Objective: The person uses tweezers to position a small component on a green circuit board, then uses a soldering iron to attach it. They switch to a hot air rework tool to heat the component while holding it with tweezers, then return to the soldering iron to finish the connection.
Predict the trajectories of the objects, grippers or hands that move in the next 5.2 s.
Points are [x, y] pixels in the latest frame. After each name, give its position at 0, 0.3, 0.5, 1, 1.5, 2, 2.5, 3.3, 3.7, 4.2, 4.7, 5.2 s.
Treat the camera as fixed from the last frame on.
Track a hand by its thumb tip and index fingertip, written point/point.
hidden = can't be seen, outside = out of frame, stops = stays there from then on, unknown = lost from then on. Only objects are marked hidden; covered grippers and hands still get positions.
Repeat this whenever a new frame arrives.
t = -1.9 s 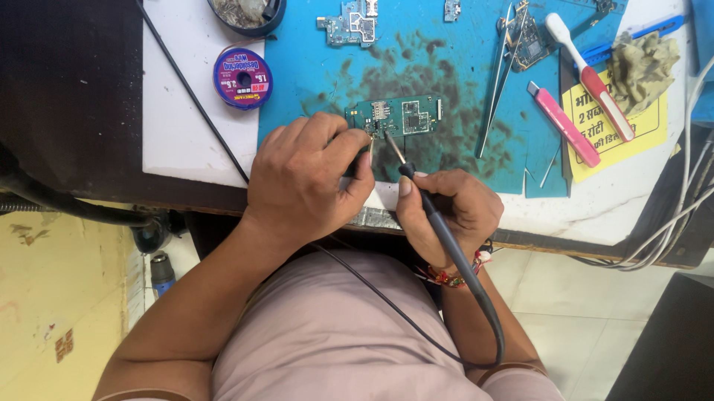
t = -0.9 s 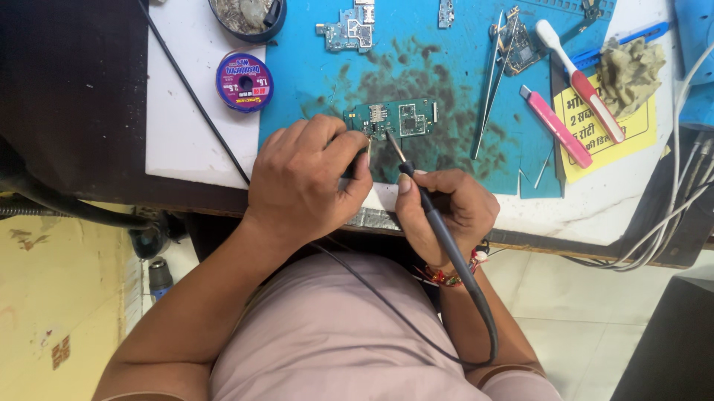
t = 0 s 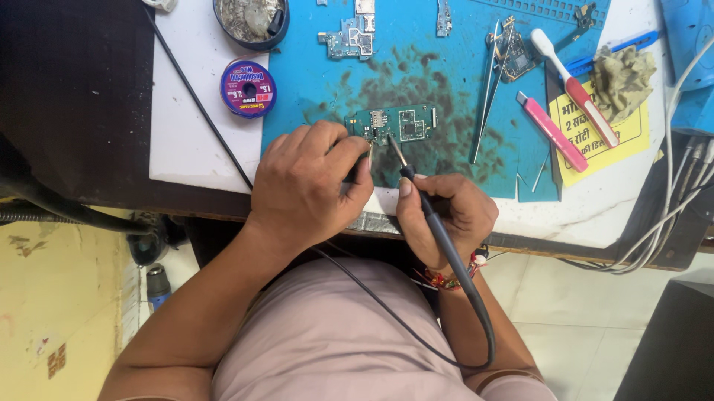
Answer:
black soldering iron: [432, 218] [434, 219] [432, 218] [431, 218] [431, 219] [431, 220] [465, 221] [457, 219] stops
metal tweezers with dark grip: [369, 156] [370, 154] [371, 154] [377, 175] [376, 160] stops
left hand: [365, 165]/[362, 149] [366, 164]/[361, 147] [366, 163]/[361, 147] [372, 179]/[368, 162] [369, 162]/[371, 101] [371, 162]/[373, 108] stops
right hand: [409, 180]/[423, 184] [412, 180]/[426, 185] [412, 180]/[425, 184] [409, 179]/[423, 183] [410, 183]/[424, 188] [409, 185]/[423, 189] [442, 189]/[455, 185] [434, 186]/[448, 186] [434, 185]/[447, 185] [434, 186]/[447, 186] [435, 184]/[448, 186] [441, 185]/[453, 188]

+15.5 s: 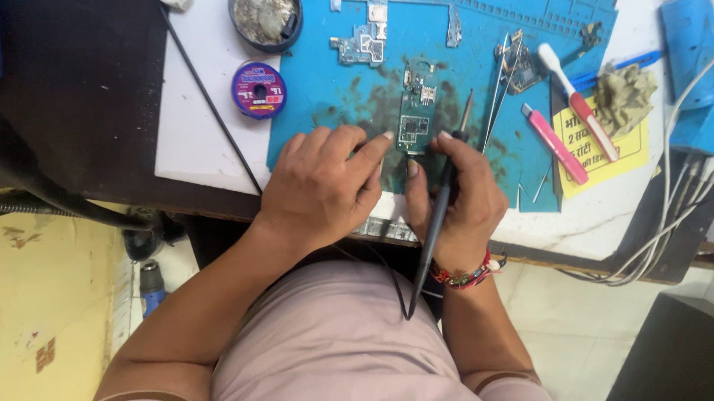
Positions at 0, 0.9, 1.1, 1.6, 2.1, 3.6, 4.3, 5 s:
black soldering iron: [446, 187] [463, 214] [456, 213] [450, 210] [449, 211] [431, 218] stops
left hand: [375, 170]/[387, 138] [379, 164]/[383, 139] [380, 162]/[386, 126] [382, 159]/[391, 124] [383, 157]/[390, 124] [380, 161]/[387, 128] stops
right hand: [415, 164]/[442, 137] [439, 182]/[454, 176] [426, 185]/[443, 181] [420, 182]/[438, 179] [420, 183]/[435, 180] [406, 182]/[423, 181] stops

